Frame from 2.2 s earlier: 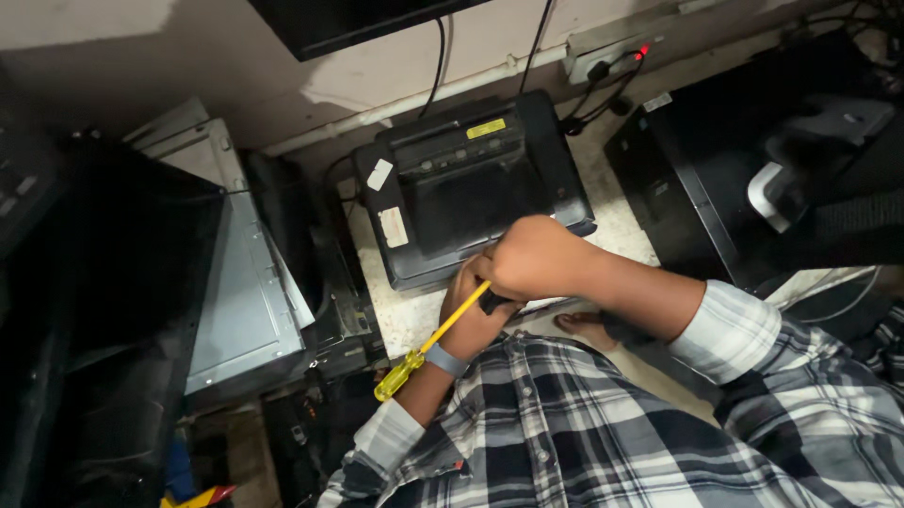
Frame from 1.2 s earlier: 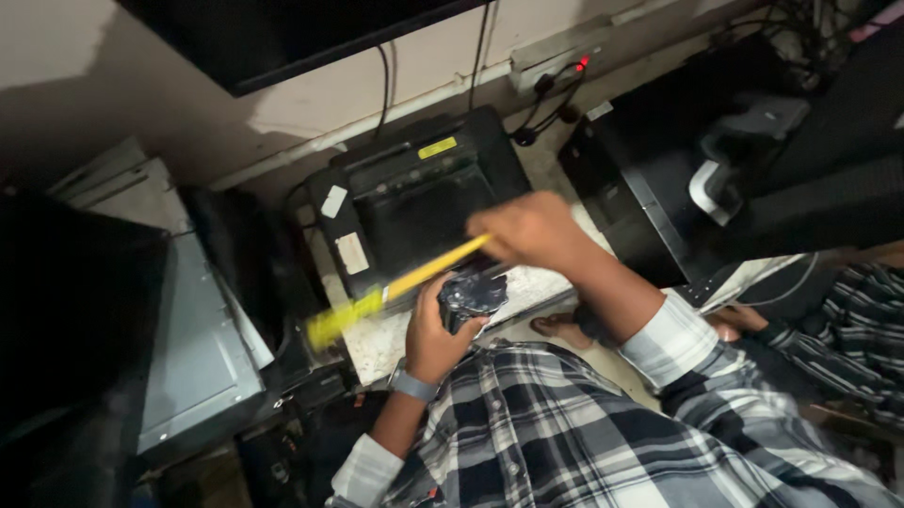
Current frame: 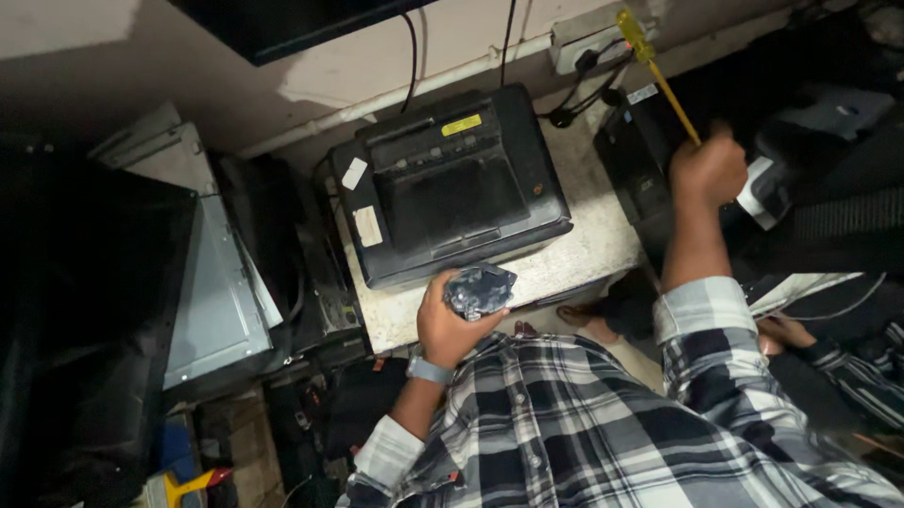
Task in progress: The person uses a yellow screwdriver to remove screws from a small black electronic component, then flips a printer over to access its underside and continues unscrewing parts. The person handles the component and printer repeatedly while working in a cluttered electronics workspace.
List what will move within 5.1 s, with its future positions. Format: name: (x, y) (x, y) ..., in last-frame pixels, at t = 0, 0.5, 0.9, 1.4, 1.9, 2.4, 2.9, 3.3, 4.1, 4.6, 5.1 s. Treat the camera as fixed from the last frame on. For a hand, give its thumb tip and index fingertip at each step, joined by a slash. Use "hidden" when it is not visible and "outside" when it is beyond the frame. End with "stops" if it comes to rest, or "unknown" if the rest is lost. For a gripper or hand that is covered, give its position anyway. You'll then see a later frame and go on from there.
yellow-handled screwdriver: (658, 76) (525, 214) (506, 274) (433, 319) (386, 330) (364, 327) (501, 211) (537, 173) (579, 277) (561, 264) (539, 275)
black toner cartridge: (479, 291) (450, 341) (455, 346) (475, 329) (470, 295) (451, 297) (450, 297) (452, 295) stops
left hand: (504, 310)/(457, 272) (415, 368)/(390, 344) (396, 373)/(413, 342) (416, 325)/(441, 303) (451, 309)/(468, 312) (477, 315)/(444, 259) (473, 317)/(418, 265) (472, 318)/(424, 262) (475, 318)/(431, 264) stops
right hand: (693, 140)/(714, 126) (581, 237)/(600, 246) (544, 337)/(529, 300) (498, 369)/(494, 316) (464, 322)/(462, 279) (433, 319)/(423, 278) (485, 272)/(466, 248) (510, 258)/(516, 208) (607, 309)/(576, 235) (578, 292)/(546, 231) (520, 295)/(561, 220)

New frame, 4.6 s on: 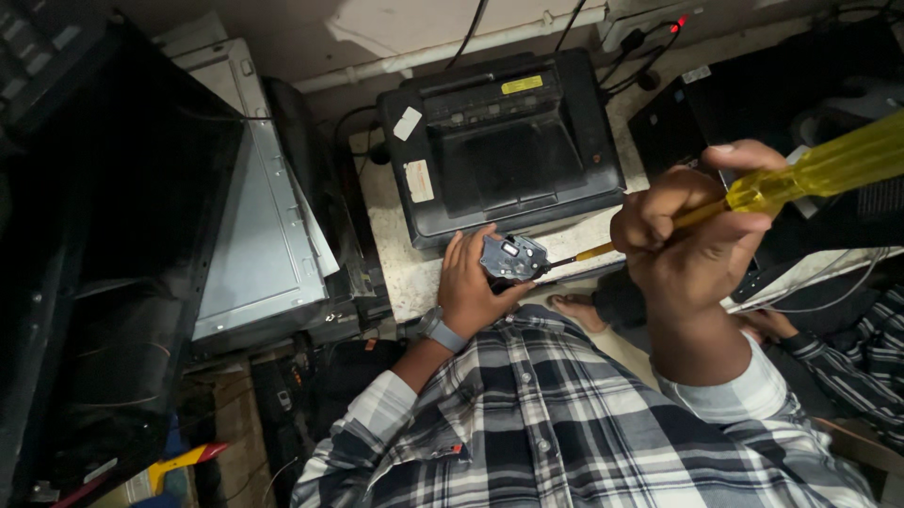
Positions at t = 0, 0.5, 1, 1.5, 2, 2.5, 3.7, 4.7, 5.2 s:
yellow-handled screwdriver: (734, 199) (719, 208) (715, 210) (747, 240) (770, 221) (807, 309) (734, 210) (721, 214) (714, 224)
right hand: (765, 227)/(711, 165) (696, 229)/(752, 146) (718, 207)/(849, 122) (842, 288)/(723, 235) (791, 251)/(749, 257) (890, 275)/(796, 305) (850, 231)/(702, 203) (834, 178)/(689, 226) (844, 228)/(716, 212)

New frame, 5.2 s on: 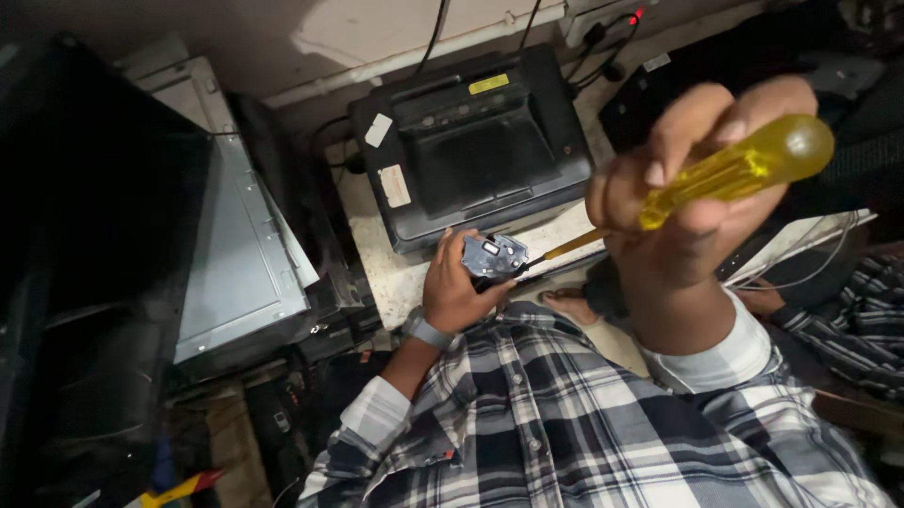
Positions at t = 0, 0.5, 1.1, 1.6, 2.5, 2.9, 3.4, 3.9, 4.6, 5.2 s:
yellow-handled screwdriver: (678, 196) (653, 197) (636, 182) (628, 163) (629, 161) (651, 162) (604, 157) (599, 142) (607, 139) (549, 127)
right hand: (799, 188)/(679, 185) (749, 203)/(638, 158) (679, 201)/(612, 154) (679, 162)/(608, 146) (676, 184)/(585, 143) (717, 162)/(616, 142) (668, 153)/(569, 152) (662, 133)/(565, 136) (677, 120)/(575, 128) (582, 138)/(528, 116)

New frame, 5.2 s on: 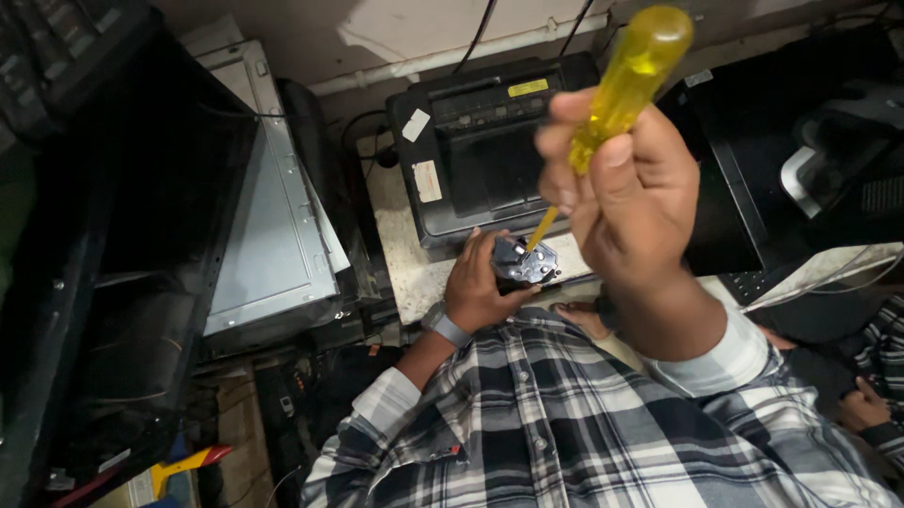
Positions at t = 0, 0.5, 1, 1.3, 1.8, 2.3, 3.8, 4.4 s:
yellow-handled screwdriver: (593, 138) (623, 168) (687, 175) (647, 210) (607, 178) (610, 172) (602, 158) (606, 158)
right hand: (626, 151)/(572, 126) (649, 208)/(581, 198) (807, 193)/(663, 214) (702, 205)/(617, 208) (633, 188)/(586, 154) (639, 187)/(577, 157) (593, 194)/(539, 180) (568, 206)/(553, 189)

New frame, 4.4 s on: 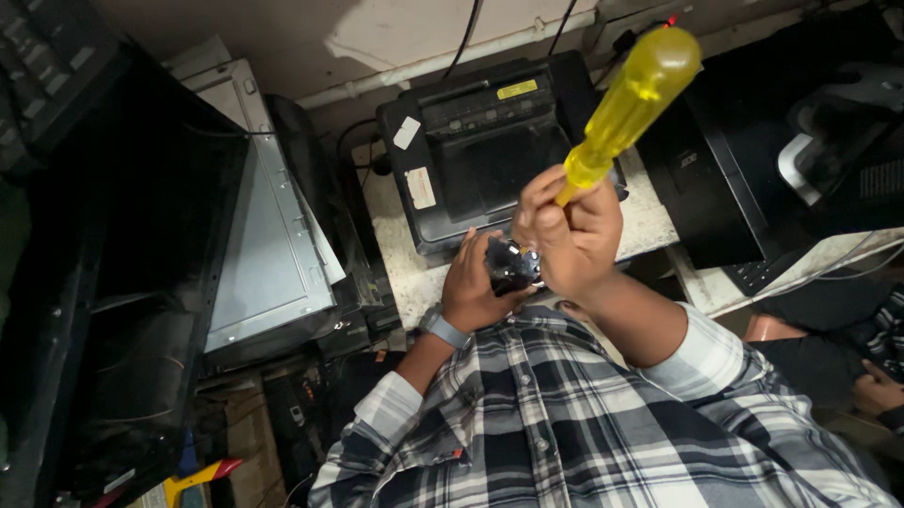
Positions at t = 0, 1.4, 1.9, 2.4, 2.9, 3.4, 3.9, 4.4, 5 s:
yellow-handled screwdriver: (588, 162) (679, 108) (817, 54) (864, 35) (878, 37) (858, 98) (749, 171) (707, 171) (703, 182)
black toner cartridge: (513, 264) (517, 261) (506, 270) (494, 277) (491, 277) (496, 275) (504, 270) stops
left hand: (531, 295)/(496, 232) (530, 292)/(495, 232) (524, 297)/(491, 244) (513, 304)/(482, 249) (513, 303)/(479, 248) (515, 302)/(482, 247) (521, 298)/(484, 243) stops
right hand: (551, 213)/(537, 194) (635, 168)/(580, 154) (784, 88)/(746, 61) (857, 34)/(830, 25) (866, 56)/(843, 28) (846, 115)/(810, 103) (699, 210)/(654, 203) (651, 220)/(615, 209) (650, 228)/(614, 217)

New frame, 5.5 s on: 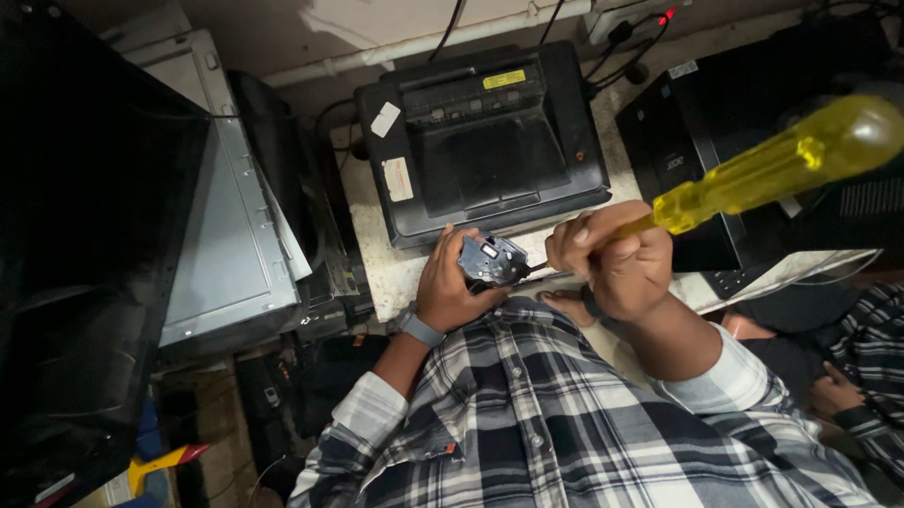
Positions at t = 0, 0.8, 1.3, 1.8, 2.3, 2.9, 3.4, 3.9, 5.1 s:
yellow-handled screwdriver: (685, 207) (667, 206) (647, 183) (634, 171) (633, 163) (768, 79) (845, 23) (881, 47) (537, 243)
right hand: (629, 252)/(590, 240) (610, 252)/(578, 234) (608, 233)/(572, 223) (596, 243)/(554, 227) (586, 233)/(543, 214) (694, 147)/(660, 117) (823, 34)/(815, 18) (865, 37)/(858, 23) (545, 274)/(543, 283)

